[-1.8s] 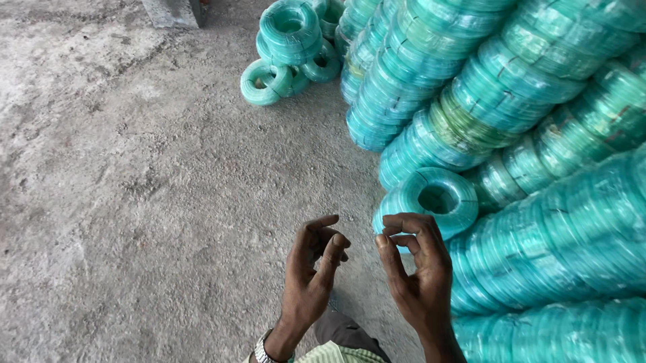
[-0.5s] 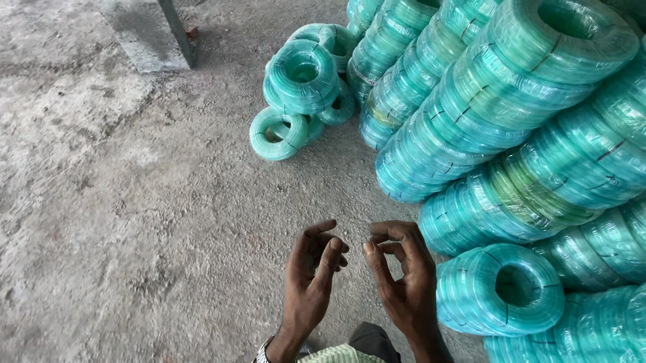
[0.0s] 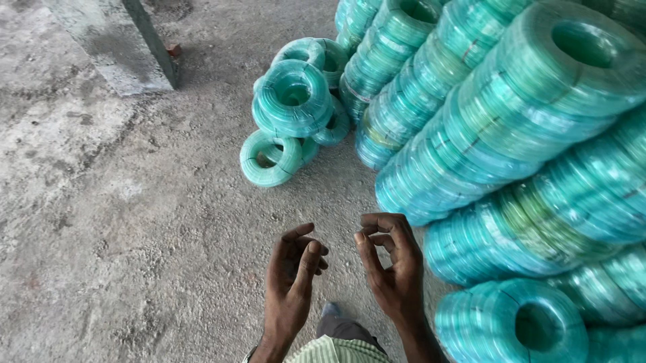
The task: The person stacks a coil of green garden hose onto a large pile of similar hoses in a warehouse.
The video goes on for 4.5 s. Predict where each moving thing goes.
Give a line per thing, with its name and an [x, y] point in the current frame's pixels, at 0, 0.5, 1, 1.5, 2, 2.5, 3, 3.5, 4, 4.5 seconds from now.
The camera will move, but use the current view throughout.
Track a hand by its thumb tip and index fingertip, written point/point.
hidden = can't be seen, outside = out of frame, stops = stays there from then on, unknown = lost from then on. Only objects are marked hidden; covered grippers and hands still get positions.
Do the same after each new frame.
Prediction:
left hand: [314, 247]/[315, 229] [283, 148]/[285, 141] [220, 68]/[229, 68] [208, 43]/[216, 45] outside outside outside [266, 7]/[268, 15] [280, 56]/[275, 61] [284, 72]/[277, 78]
right hand: [359, 235]/[361, 223] [310, 132]/[309, 123] [252, 65]/[255, 61] [248, 42]/[253, 40] outside outside outside [306, 38]/[314, 43] [325, 93]/[333, 103] [325, 106]/[330, 119]

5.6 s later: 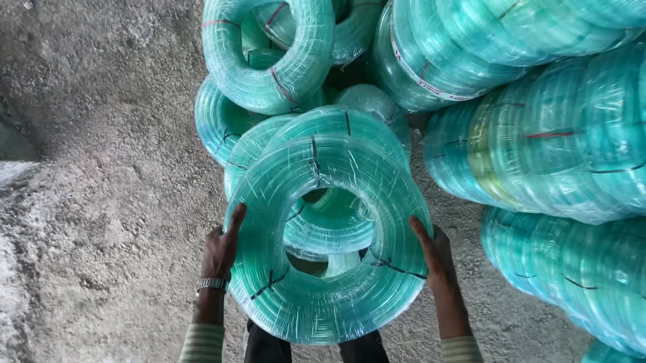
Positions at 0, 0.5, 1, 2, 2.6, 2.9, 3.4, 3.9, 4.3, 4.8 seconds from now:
coil of green hose wrapped in plastic: [328, 238] [341, 329] outside hidden hidden hidden hidden hidden hidden hidden
left hand: [247, 209]/[241, 241] [188, 321]/outside outside unknown
right hand: [403, 213]/[411, 233] [483, 305]/[472, 285] outside unknown

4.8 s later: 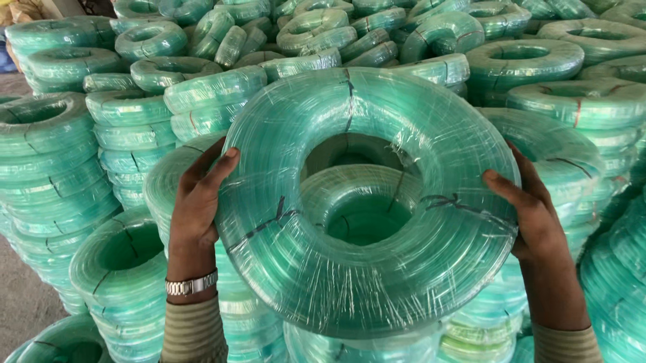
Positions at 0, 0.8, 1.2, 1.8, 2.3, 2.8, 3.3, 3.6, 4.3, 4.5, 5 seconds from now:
coil of green hose wrapped in plastic: [363, 197] [342, 129] stops
left hand: [235, 150]/[236, 135] [312, 112]/[300, 129] [309, 149]/[302, 142] [303, 155]/[300, 147] [308, 164]/[306, 159] [317, 164]/[309, 170] [309, 195]/[303, 187] [318, 236]/[310, 222] [324, 328]/[319, 303] outside/[297, 336] outside
right hand: [490, 174]/[495, 142] [367, 96]/[383, 105] [345, 128]/[359, 130] [327, 159]/[340, 153] [326, 159]/[338, 153] [336, 177]/[346, 165] [335, 215]/[342, 198] [332, 262]/[337, 243] [329, 321]/[336, 297] [309, 355]/[321, 325] outside

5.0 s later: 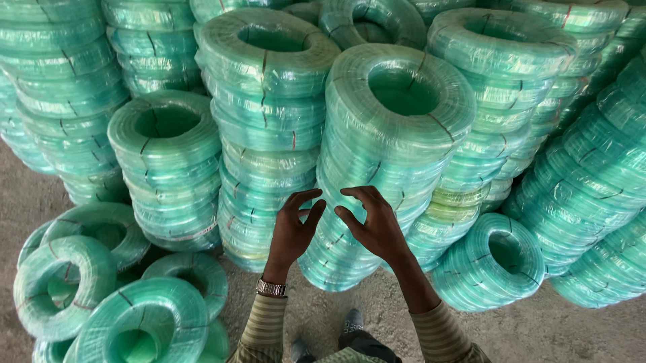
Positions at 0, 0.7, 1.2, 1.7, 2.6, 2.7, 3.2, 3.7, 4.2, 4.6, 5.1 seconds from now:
left hand: [321, 201]/[322, 191] [313, 292]/[310, 273] outside outside outside outside outside outside outside outside outside
right hand: [338, 208]/[341, 190] [334, 294]/[331, 267] outside outside outside outside/[97, 339] [128, 301]/[144, 286] [148, 292]/[161, 280] [132, 297]/[141, 290] [139, 293]/[145, 292] [130, 300]/[142, 293]

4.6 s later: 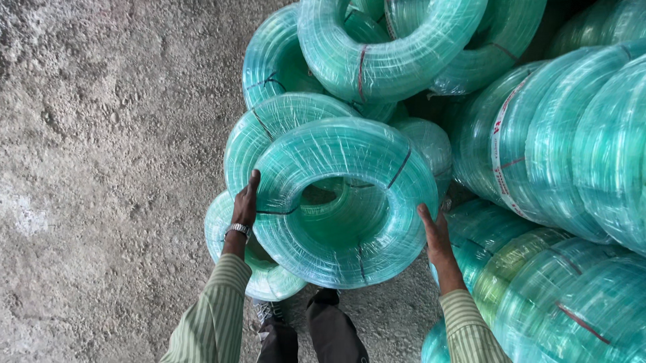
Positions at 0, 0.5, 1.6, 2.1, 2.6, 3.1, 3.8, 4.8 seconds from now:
coil of green hose wrapped in plastic: [343, 203] [340, 227] hidden hidden hidden hidden hidden hidden
left hand: [256, 170]/[261, 178] [244, 197]/[246, 227] unknown
right hand: [416, 201]/[416, 198] [416, 224]/[422, 216] unknown

